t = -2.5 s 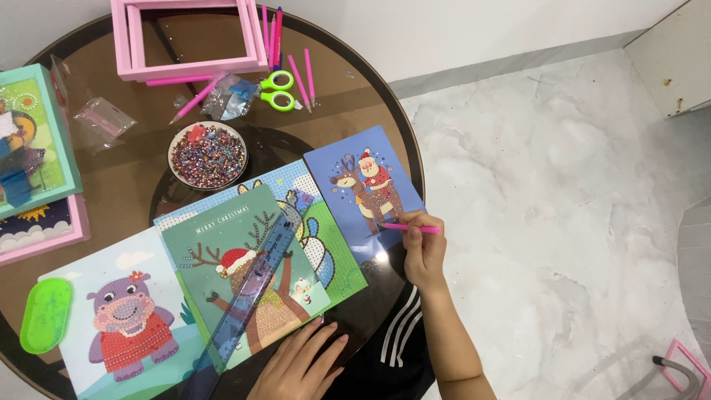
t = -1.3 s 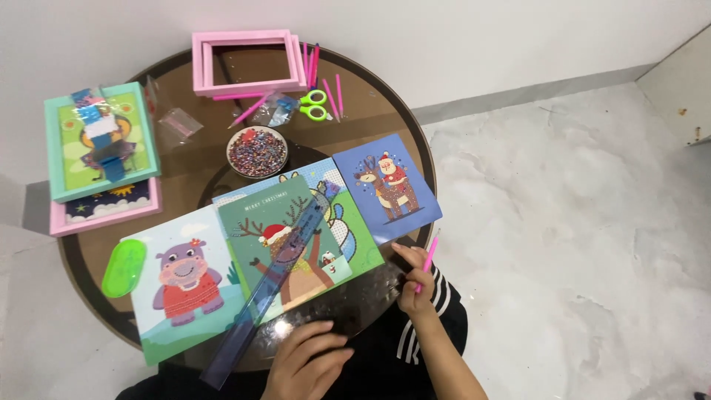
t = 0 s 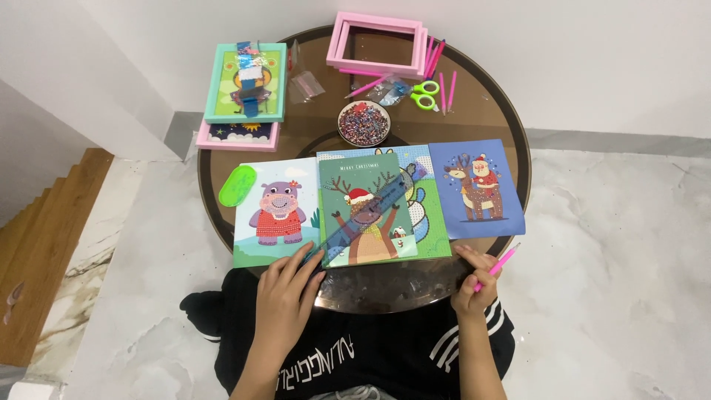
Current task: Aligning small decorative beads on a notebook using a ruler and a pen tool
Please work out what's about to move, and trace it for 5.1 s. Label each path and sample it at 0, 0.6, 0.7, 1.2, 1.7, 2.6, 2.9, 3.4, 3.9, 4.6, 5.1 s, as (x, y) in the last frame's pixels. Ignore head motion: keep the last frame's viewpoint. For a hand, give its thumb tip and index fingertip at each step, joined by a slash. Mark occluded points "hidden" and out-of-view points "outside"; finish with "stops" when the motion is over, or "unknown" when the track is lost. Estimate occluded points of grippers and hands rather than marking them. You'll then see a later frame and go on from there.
transparent blue ruler: (358, 224) (337, 227) (337, 228) (336, 228) (335, 234) (335, 234) (332, 238) (329, 242) (332, 239) (335, 234) (337, 233)
left hand: (322, 279)/(321, 252) (303, 285)/(300, 262) (300, 289)/(298, 265) (298, 288)/(297, 267) (297, 292)/(300, 270) (302, 286)/(297, 264) (300, 287)/(292, 263) (294, 295)/(276, 263) (296, 295)/(281, 262) (290, 291)/(285, 261) (292, 289)/(288, 260)

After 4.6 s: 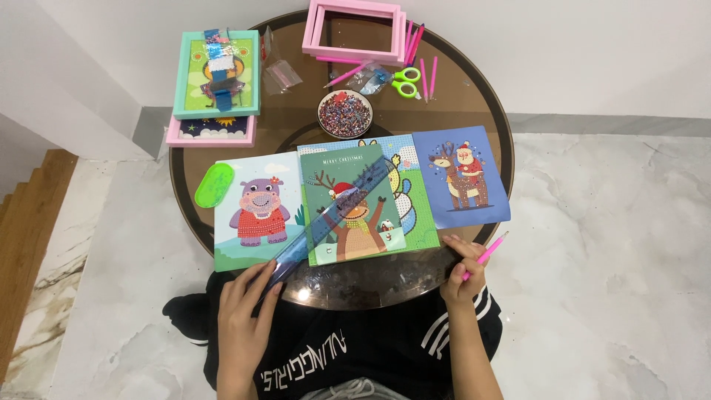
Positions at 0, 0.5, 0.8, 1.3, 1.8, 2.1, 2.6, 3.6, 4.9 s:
transparent blue ruler: (321, 229) (322, 228) (323, 229) (338, 243) (368, 267) (374, 274) (377, 277) (353, 224) (359, 230)
pink pen tool: (485, 256) (485, 256) (485, 255) (484, 256) (486, 256) (494, 259) (503, 264) (498, 260) (498, 260)
left hand: (277, 293)/(270, 262) (279, 290)/(273, 261) (280, 290)/(273, 263) (292, 296)/(288, 268) (305, 301)/(308, 278) (304, 303)/(310, 280) (303, 303)/(309, 281) (301, 279)/(299, 255) (302, 281)/(300, 257)
right hand: (461, 265)/(459, 267) (461, 265)/(459, 267) (460, 266)/(458, 268) (460, 265)/(458, 268) (462, 269)/(461, 270) (461, 276)/(468, 269) (470, 277)/(478, 271) (465, 260)/(467, 267) (464, 261)/(466, 268)

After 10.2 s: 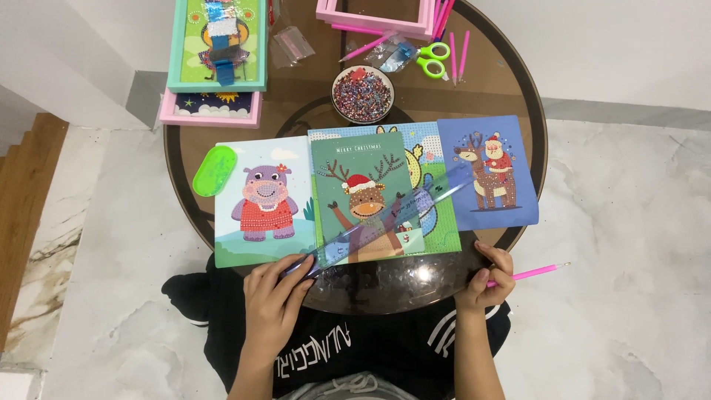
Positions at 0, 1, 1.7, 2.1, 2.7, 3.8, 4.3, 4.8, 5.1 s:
transparent blue ruler: (371, 229) (374, 233) (384, 248) (384, 283) (387, 288) stops
left hand: (309, 283)/(308, 259) (309, 284)/(310, 261) (307, 295)/(309, 272) (311, 311)/(317, 293) (314, 309)/(317, 296) (319, 312)/(309, 298) stops
right hand: (487, 271)/(488, 275) (488, 272)/(488, 276) (488, 272)/(488, 278) (500, 300)/(500, 282) (486, 275)/(494, 279) (480, 282)/(495, 283) (482, 297)/(497, 285) stops

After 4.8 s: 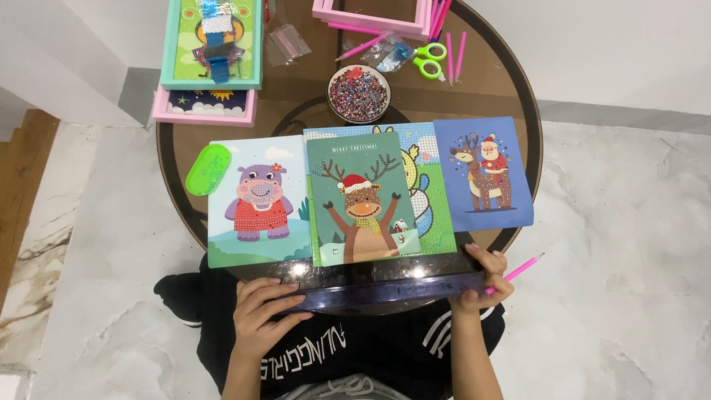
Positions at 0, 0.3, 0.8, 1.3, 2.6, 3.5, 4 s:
transparent blue ruler: (378, 293) (378, 294) (378, 292) (387, 301) (342, 206) (336, 211) (336, 211)
pink pen tool: (515, 272) (515, 273) (516, 274) (516, 270) (514, 275) (498, 265) (500, 264)
left hand: (311, 312)/(300, 298) (311, 313)/(299, 298) (310, 312)/(298, 297) (308, 317)/(296, 300) (295, 260)/(288, 243) (322, 296)/(306, 269) (322, 298)/(309, 268)
right hand: (475, 297)/(487, 285) (475, 295)/(485, 285) (475, 295)/(485, 285) (499, 294)/(467, 262) (467, 295)/(484, 284) (451, 266)/(469, 282) (456, 267)/(470, 284)

